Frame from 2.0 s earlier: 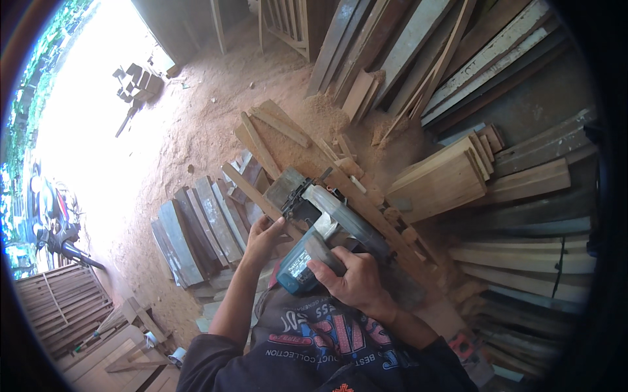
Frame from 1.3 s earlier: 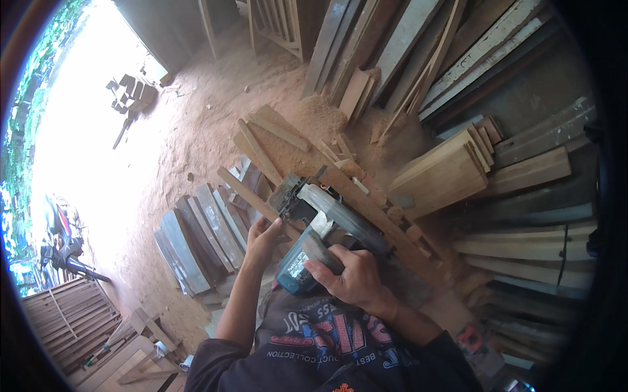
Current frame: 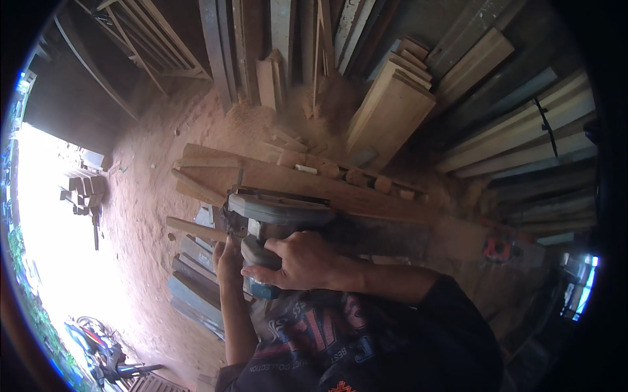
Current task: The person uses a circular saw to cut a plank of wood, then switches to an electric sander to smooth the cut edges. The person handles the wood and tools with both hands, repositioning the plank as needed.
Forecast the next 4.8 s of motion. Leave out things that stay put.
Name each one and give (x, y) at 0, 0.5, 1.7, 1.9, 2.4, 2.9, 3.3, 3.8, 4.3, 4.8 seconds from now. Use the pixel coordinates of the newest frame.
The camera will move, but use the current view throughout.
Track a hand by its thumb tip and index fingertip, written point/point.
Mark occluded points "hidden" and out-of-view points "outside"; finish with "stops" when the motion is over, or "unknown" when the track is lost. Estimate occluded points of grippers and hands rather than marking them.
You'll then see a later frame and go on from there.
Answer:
teal circular saw with wooden guide: (267, 230) (264, 230) (249, 234) (242, 233) (240, 230) (224, 326) (246, 388) (289, 371) (305, 317) (349, 321)
left hand: (229, 237)/(234, 233) (225, 238)/(231, 233) (212, 238)/(219, 234) (203, 241)/(213, 232) (205, 237)/(211, 234) (204, 271)/(206, 258) (237, 332)/(238, 312) (332, 321)/(334, 313) (388, 300)/(390, 296) (389, 273)/(395, 284)
right hand: (249, 276)/(279, 258) (245, 277)/(275, 258) (228, 283)/(259, 261) (221, 281)/(253, 261) (230, 279)/(240, 252) (290, 289)/(286, 275) (299, 321)/(286, 311) (314, 295)/(299, 292) (328, 273)/(317, 270) (349, 294)/(344, 294)

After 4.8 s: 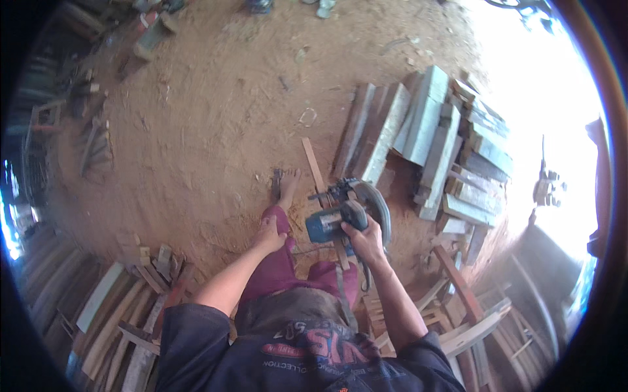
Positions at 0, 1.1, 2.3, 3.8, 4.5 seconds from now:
teal circular saw with wooden guide: (347, 216) (307, 147) (410, 251) hidden hidden
thick wooden plank with one grey face: (476, 331) (476, 331) (486, 381) (486, 388) outside
left hand: (284, 237)/(271, 216) (278, 249)/(274, 242) (425, 282)/(421, 274) (476, 286)/(471, 280) (479, 369)/(470, 360)
right hand: (343, 225)/(349, 217) (306, 181)/(314, 177) (475, 383)/(471, 383) (439, 377)/(453, 391) (447, 376)/(433, 381)

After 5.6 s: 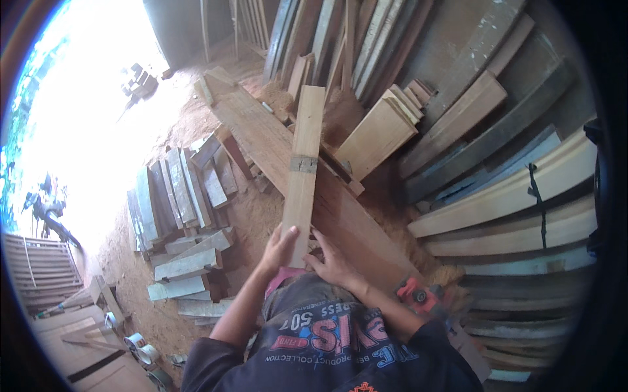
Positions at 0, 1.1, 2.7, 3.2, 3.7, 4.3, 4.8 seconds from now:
thick wooden plank with one grey face: (303, 171) (273, 162) (288, 168) (282, 170) (271, 184) (290, 170) (256, 141)
left hand: (295, 228)/(295, 223) (295, 208)/(296, 202) (313, 234)/(290, 212) (313, 192)/(303, 195) (288, 211)/(291, 214) (292, 217)/(281, 212) (261, 254)/(253, 252)
right hand: (307, 258)/(314, 229) (312, 246)/(326, 186) (332, 239)/(338, 215) (346, 243)/(359, 206) (324, 270)/(328, 241) (338, 247)/(349, 204) (298, 205)/(312, 165)

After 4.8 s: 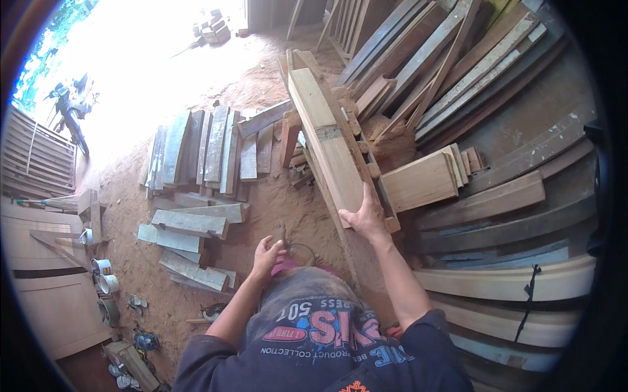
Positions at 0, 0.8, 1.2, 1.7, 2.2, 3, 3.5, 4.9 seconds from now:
red electric planer: (394, 331) (401, 347) (408, 310) (329, 177) (330, 152) (317, 112) (350, 187) (315, 97)
left hand: (281, 242)/(271, 237) (291, 232)/(285, 228) (269, 244)/(268, 244) (243, 254)/(245, 256) (228, 234)/(230, 234) (235, 226)/(236, 226) (255, 264)/(255, 266) (229, 216)/(232, 218)
right hand: (342, 213)/(367, 184) (409, 355)/(408, 359) (416, 319)/(403, 321) (363, 188)/(361, 209) (370, 168)/(371, 193) (338, 100)/(336, 124) (378, 215)/(374, 234) (339, 97)/(339, 121)

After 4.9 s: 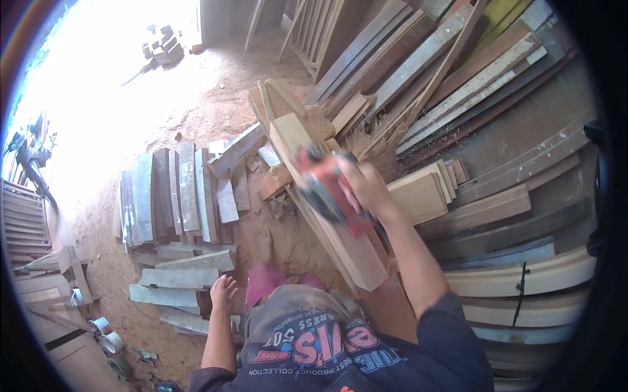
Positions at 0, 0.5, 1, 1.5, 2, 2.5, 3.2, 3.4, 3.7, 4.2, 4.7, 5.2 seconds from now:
red electric planer: (332, 189) (366, 261) (318, 188) (356, 235) (361, 238) (297, 147) (358, 257) (313, 181) (285, 130) (393, 290) (324, 173) (348, 215)
left hand: (225, 276)/(228, 274) (237, 302)/(239, 302) (236, 279)/(239, 279) (239, 298)/(241, 298) (243, 273)/(245, 272) (220, 291)/(223, 291) (243, 284)/(245, 283) (233, 291)/(235, 290) (223, 293)/(226, 292) (246, 281)/(247, 281) (230, 281)/(231, 281) (232, 284)/(232, 284)
right hand: (343, 161)/(345, 189) (388, 259)/(384, 275) (333, 162)/(331, 186) (381, 225)/(377, 247) (382, 232)/(379, 253) (301, 111)/(300, 137) (384, 248)/(380, 268) (329, 149)/(331, 176) (291, 92)/(291, 117) (415, 296)/(407, 310) (335, 148)/(331, 173) (363, 202)/(355, 219)

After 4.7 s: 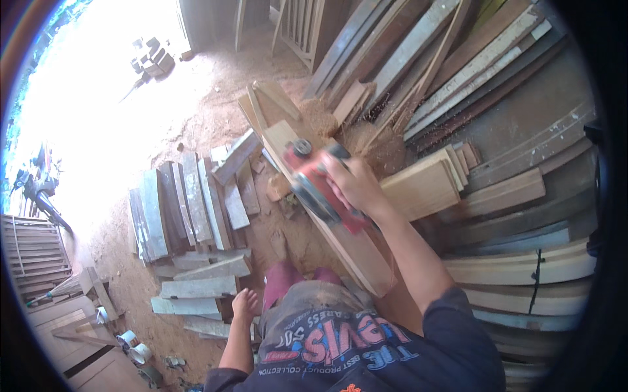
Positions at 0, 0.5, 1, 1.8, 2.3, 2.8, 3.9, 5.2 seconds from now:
red electric planer: (322, 184) (351, 226) (383, 266) (337, 227) (369, 261) (281, 138) (334, 221) (366, 246)
left hand: (246, 288)/(247, 288) (247, 291)/(249, 290) (262, 282)/(263, 281) (250, 294)/(251, 294) (269, 285)/(270, 284) (250, 297)/(252, 296) (265, 291)/(265, 289) (263, 283)/(265, 282)
right hand: (330, 158)/(330, 183) (365, 213)/(359, 228) (402, 269)/(398, 283) (356, 208)/(360, 230) (394, 259)/(390, 278) (274, 91)/(284, 118) (354, 201)/(356, 227) (391, 233)/(388, 255)

